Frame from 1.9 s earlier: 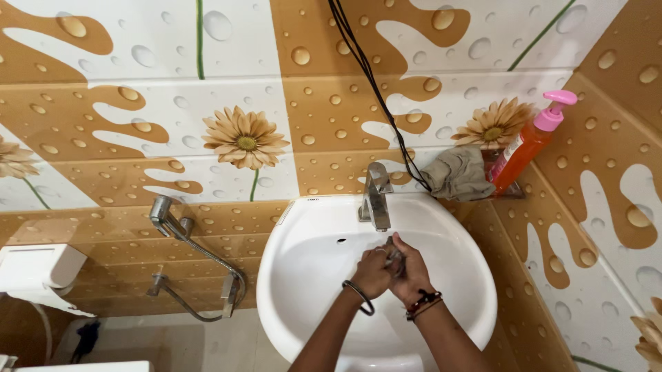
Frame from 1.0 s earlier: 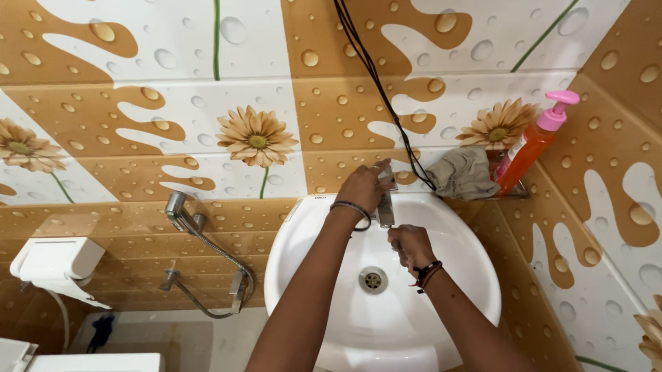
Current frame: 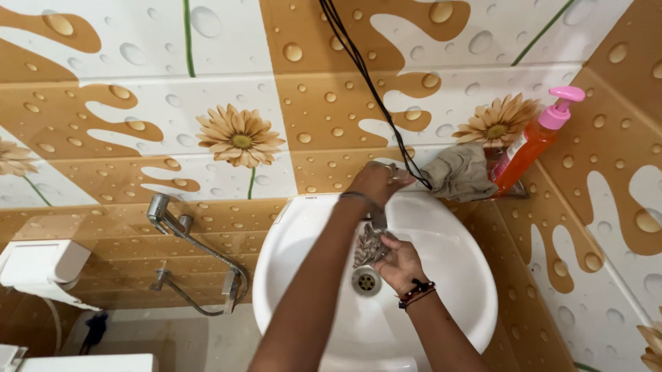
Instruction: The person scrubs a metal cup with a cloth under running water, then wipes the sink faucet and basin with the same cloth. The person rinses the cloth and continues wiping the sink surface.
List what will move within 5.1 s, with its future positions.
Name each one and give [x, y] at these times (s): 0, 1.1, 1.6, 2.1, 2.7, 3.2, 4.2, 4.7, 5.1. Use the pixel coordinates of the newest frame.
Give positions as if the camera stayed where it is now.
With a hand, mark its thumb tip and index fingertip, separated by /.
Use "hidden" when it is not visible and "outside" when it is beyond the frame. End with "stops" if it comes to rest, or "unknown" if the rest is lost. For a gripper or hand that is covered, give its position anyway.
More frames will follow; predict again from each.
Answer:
small grey-brown cloth: [368, 247] [351, 254] [382, 242] [369, 248] [353, 254] [377, 245] [335, 253] [352, 251] [376, 251]
left hand: [407, 181]/[390, 181] [343, 235]/[345, 238] [374, 221]/[374, 217] [367, 230]/[362, 235] [351, 230]/[354, 238] [369, 216]/[364, 225] [318, 236]/[327, 238] [337, 226]/[349, 237] [359, 225]/[373, 235]
right hand: [384, 238]/[378, 230] [384, 228]/[377, 222] [385, 197]/[376, 194] [399, 218]/[391, 214] [385, 229]/[381, 223] [401, 150]/[390, 154] [370, 228]/[367, 221] [408, 183]/[396, 181] [397, 159]/[387, 166]

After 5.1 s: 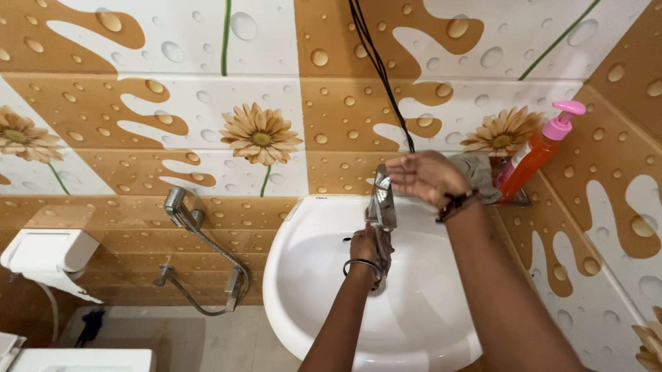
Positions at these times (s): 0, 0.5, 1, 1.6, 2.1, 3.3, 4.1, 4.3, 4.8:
small grey-brown cloth: [383, 248] [346, 251] [355, 254] [386, 250] [390, 249] [354, 246] [359, 256] [335, 246] [349, 203]
left hand: [368, 223]/[380, 233] [328, 231]/[343, 238] [342, 229]/[355, 241] [376, 223]/[387, 235] [380, 225]/[389, 231] [340, 224]/[351, 231] [349, 234]/[356, 240] [323, 236]/[331, 237] [309, 267]/[295, 243]
right hand: [408, 159]/[398, 166] [382, 221]/[377, 215] [394, 226]/[395, 226] [405, 203]/[396, 207] [411, 224]/[402, 221] [387, 163]/[385, 167] [352, 210]/[348, 207] [338, 257]/[344, 227] [326, 221]/[344, 201]

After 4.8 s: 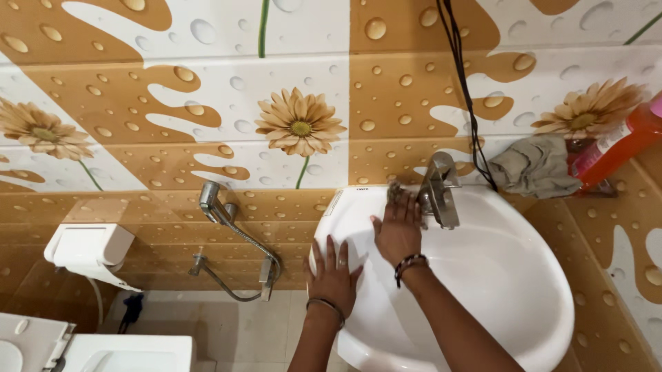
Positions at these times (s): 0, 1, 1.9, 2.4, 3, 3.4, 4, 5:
small grey-brown cloth: [399, 196] [354, 212] [377, 193] [369, 196] [398, 199] [400, 196] [390, 200] [395, 193]
left hand: [359, 268]/[342, 241] [341, 278]/[329, 235] [331, 283]/[320, 237] [328, 283]/[320, 235] [327, 283]/[318, 234] [326, 283]/[318, 235] [328, 281]/[319, 234] [331, 275]/[318, 235]
right hand: [373, 217]/[392, 194] [363, 245]/[361, 215] [356, 214]/[371, 191] [354, 217]/[370, 196] [351, 208]/[385, 194] [359, 206]/[390, 189] [352, 226]/[382, 202] [354, 219]/[380, 189]

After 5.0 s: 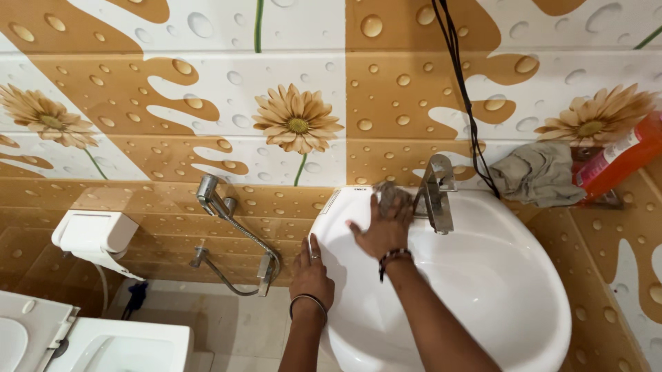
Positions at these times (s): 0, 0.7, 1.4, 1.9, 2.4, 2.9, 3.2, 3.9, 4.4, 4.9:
small grey-brown cloth: [390, 196] [385, 203] [377, 206] [376, 213] [356, 215] [355, 213] [376, 194] [388, 203] [342, 197] [365, 205]
left hand: [320, 274]/[309, 234] [318, 276]/[307, 237] [320, 274]/[309, 234] [319, 275]/[306, 236] [319, 273]/[307, 236] [320, 271]/[306, 235] [321, 270]/[305, 235] [321, 269]/[306, 236] [322, 268]/[298, 235] [323, 271]/[296, 237]
right hand: [347, 220]/[375, 191] [362, 236]/[370, 209] [364, 220]/[371, 198] [362, 235]/[357, 216] [343, 234]/[340, 217] [343, 237]/[340, 219] [358, 213]/[356, 202] [366, 208]/[377, 190] [333, 210]/[332, 196] [352, 218]/[357, 201]

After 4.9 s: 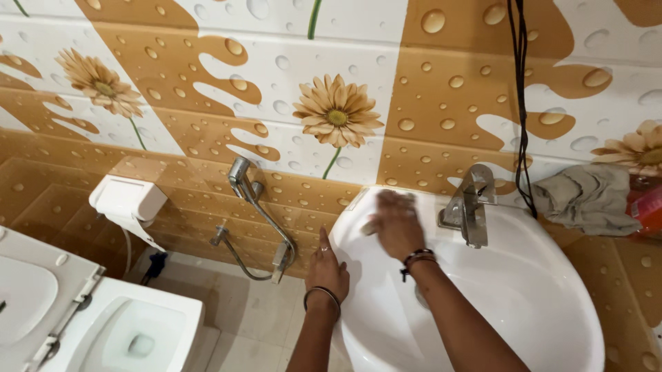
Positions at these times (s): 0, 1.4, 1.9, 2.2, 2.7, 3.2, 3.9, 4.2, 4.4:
small grey-brown cloth: [391, 207] [405, 212] [417, 213] [395, 217] [391, 215] [429, 209] [383, 199] [374, 223] [387, 209]
left hand: [341, 268]/[318, 230] [340, 273]/[327, 240] [342, 273]/[328, 239] [342, 272]/[328, 239] [343, 271]/[328, 239] [341, 270]/[327, 237] [341, 269]/[322, 237] [342, 267]/[316, 234] [340, 268]/[324, 240]
right hand: [377, 218]/[383, 202] [385, 218]/[405, 198] [384, 217]/[411, 202] [364, 236]/[382, 211] [360, 228]/[378, 206] [382, 210]/[418, 196] [356, 218]/[367, 206] [367, 242]/[363, 223] [368, 222]/[374, 203]

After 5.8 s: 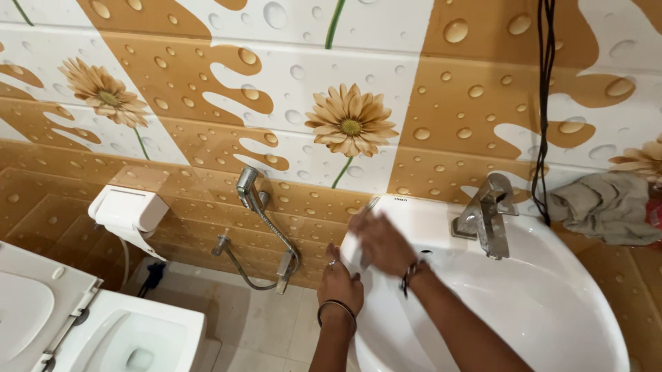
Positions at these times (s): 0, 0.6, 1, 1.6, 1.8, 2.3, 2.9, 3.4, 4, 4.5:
small grey-brown cloth: [363, 219] [381, 212] [445, 234] [516, 245] [553, 261] [541, 255] [525, 252] [511, 250] [556, 265] [567, 280]
left hand: [355, 275]/[328, 242] [354, 280]/[325, 238] [353, 278]/[347, 240] [354, 281]/[352, 236] [355, 277]/[353, 237] [355, 278]/[352, 238] [354, 278]/[350, 238] [404, 314]/[381, 278] [476, 369]/[425, 314] [477, 367]/[426, 326]
right hand: [361, 243]/[354, 231] [367, 222]/[370, 205] [443, 266]/[434, 237] [491, 254]/[506, 233] [516, 263]/[545, 246] [518, 252]/[543, 238] [527, 262]/[563, 246] [501, 269]/[504, 231] [530, 289]/[546, 253] [543, 309]/[555, 269]

